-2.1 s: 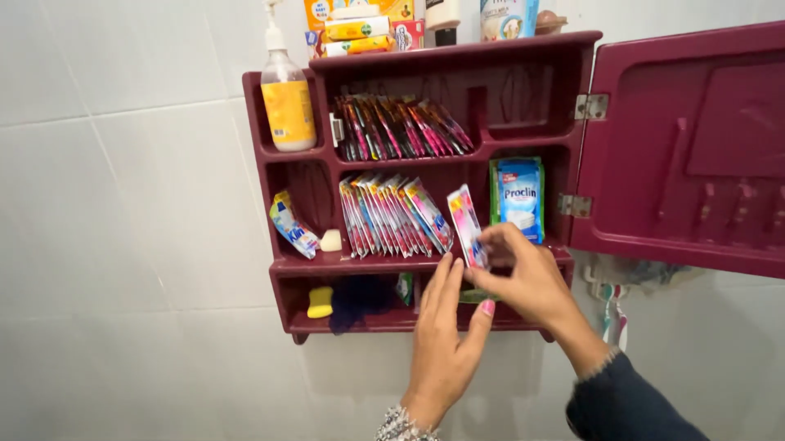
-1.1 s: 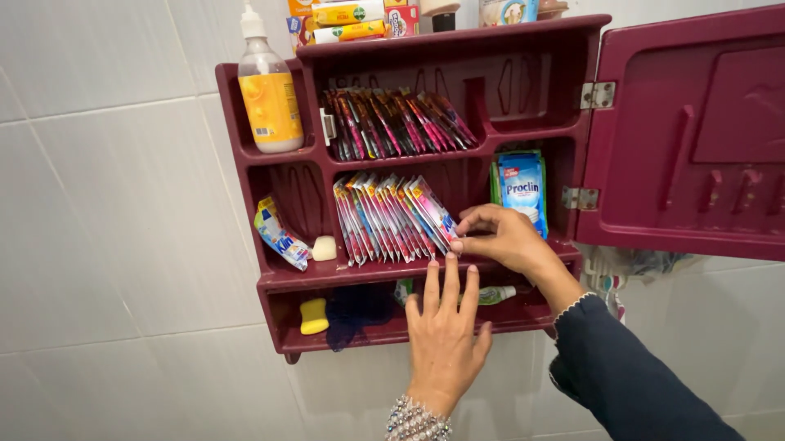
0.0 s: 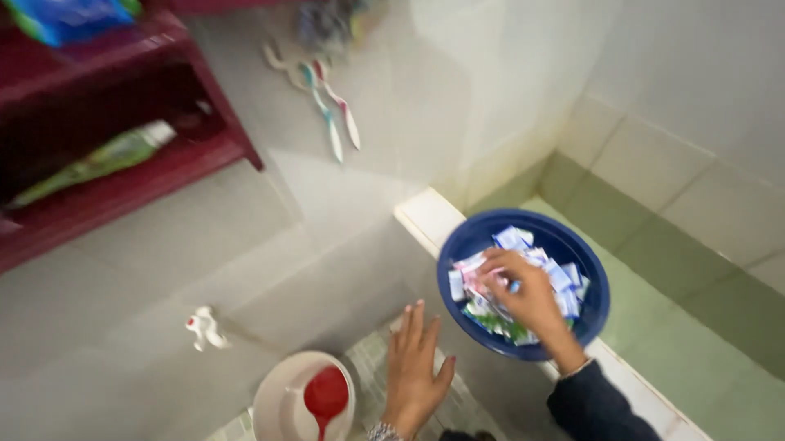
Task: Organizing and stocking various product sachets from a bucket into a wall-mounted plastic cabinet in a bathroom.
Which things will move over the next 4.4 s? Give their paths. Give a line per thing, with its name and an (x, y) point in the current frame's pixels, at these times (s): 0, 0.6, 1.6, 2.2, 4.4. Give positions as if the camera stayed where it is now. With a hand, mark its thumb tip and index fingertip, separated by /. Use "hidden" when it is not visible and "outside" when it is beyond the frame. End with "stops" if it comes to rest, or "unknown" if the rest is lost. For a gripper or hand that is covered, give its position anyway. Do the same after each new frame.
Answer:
pink So Klin sachet: hidden (484, 264) (477, 267) (295, 258) outside
left hand: (452, 358)/(438, 318) (503, 368)/(495, 331) (459, 292)/(468, 281) (276, 299)/(282, 283) (236, 331)/(238, 311)
right hand: (483, 277)/(480, 274) (480, 282)/(470, 267) (517, 253)/(517, 246) (305, 309)/(305, 274) outside

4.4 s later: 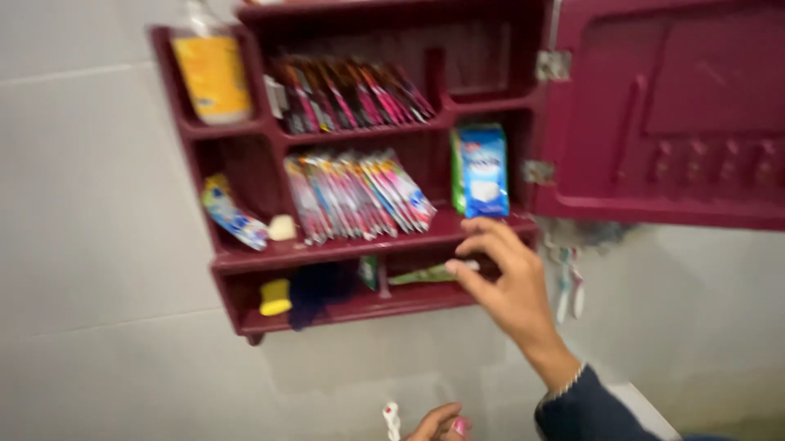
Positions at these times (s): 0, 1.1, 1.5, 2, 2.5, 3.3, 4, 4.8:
pink So Klin sachet: hidden hidden hidden outside outside (478, 294) (430, 185) (419, 187)
left hand: (460, 421)/(458, 406) outside outside outside outside (458, 359)/(458, 323) (421, 365)/(409, 328) (428, 379)/(420, 348)
right hand: (450, 263)/(462, 255) outside outside outside (728, 436)/(732, 440) (458, 335)/(478, 308) (419, 209)/(436, 190) (419, 229)/(433, 213)

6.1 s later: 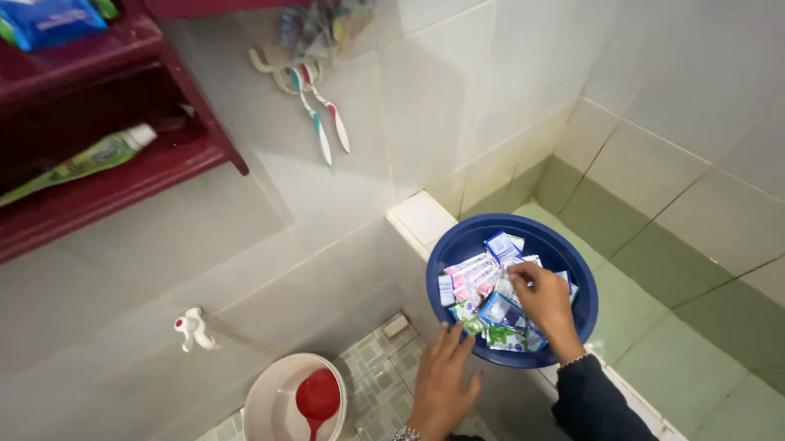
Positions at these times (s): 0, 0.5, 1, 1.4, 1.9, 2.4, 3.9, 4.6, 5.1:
pink So Klin sachet: (472, 272) (467, 263) (488, 259) (403, 299) (268, 303) outside outside outside outside
left hand: (481, 371)/(473, 337) (482, 364)/(474, 334) (486, 350)/(467, 317) (433, 325)/(412, 278) (275, 347)/(295, 276) outside (25, 336)/(72, 268) outside outside
right hand: (514, 277)/(509, 271) (463, 283)/(456, 279) (488, 245)/(493, 245) (418, 296)/(410, 288) (301, 348)/(290, 303) (14, 325)/outside outside outside outside

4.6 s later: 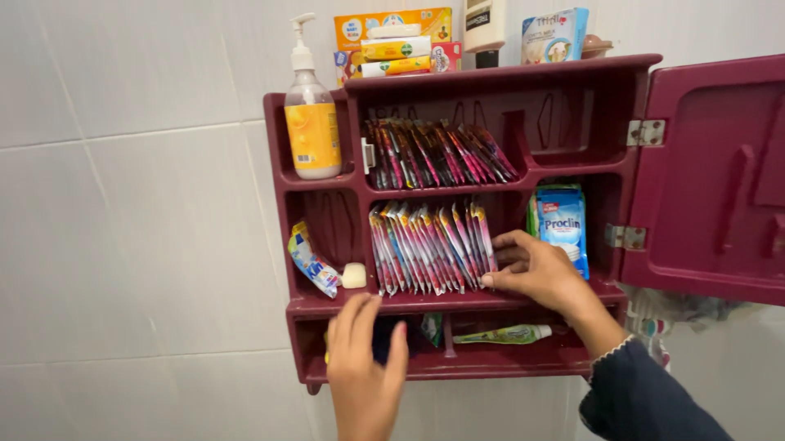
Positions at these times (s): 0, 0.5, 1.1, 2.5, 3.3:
pink So Klin sachet: (485, 243) (474, 243) (479, 239) (480, 228) (482, 223)
left hand: (397, 325)/(378, 298) (411, 293)/(396, 286) (392, 284)/(395, 281) (511, 323)/(504, 259) (511, 313)/(498, 260)
right hand: (483, 283)/(493, 246) (464, 280)/(477, 248) (457, 283)/(473, 250) (493, 280)/(486, 255) (510, 270)/(497, 234)

